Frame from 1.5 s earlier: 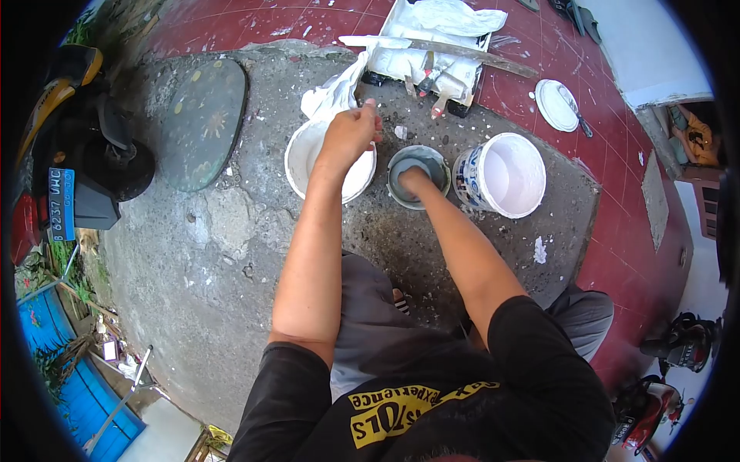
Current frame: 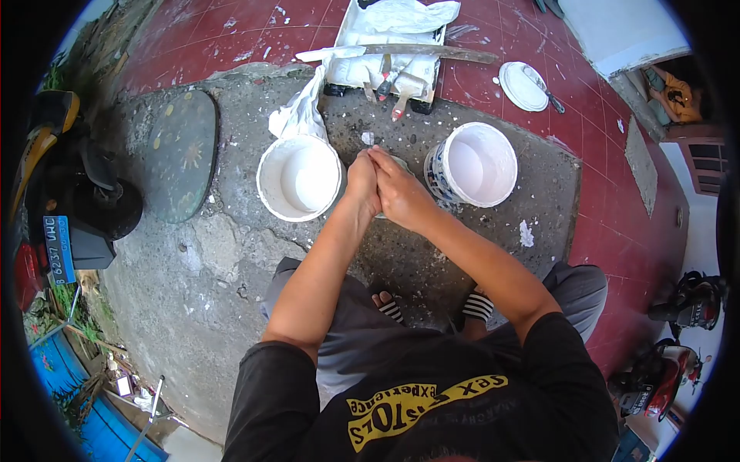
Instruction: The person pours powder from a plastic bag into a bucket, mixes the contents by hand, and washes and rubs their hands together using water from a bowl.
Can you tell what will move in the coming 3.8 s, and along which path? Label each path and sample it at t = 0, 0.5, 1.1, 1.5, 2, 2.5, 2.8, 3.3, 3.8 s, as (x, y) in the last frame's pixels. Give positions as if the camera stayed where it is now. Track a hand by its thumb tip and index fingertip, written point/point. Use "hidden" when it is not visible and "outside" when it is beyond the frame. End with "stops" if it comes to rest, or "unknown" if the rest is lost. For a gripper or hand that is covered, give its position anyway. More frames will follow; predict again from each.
left hand: (361, 145)/(386, 151) (402, 164)/(396, 138) (353, 114)/(387, 100) (376, 116)/(378, 113) (398, 121)/(401, 128) (376, 94)/(419, 106) (400, 106)/(431, 101) (396, 112)/(436, 110) (394, 107)/(398, 123)
right hand: (381, 185)/(372, 158) (372, 152)/(366, 155) (389, 111)/(372, 107) (370, 119)/(375, 136) (377, 157)/(375, 123) (385, 118)/(381, 79) (453, 68)/(410, 61) (452, 71)/(424, 67) (385, 132)/(389, 108)

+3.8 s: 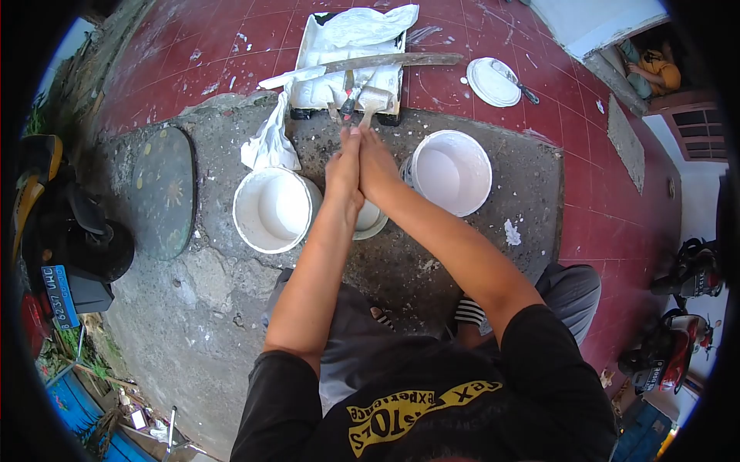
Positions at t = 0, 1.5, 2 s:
wide paintbrush with pale handle: (371, 106) (456, 118) (534, 143)
left hand: (352, 130)/(360, 144) (447, 147)/(447, 160) (481, 148)/(466, 158)
right hand: (347, 156)/(349, 130) (495, 183)/(494, 150) (537, 166)/(538, 154)

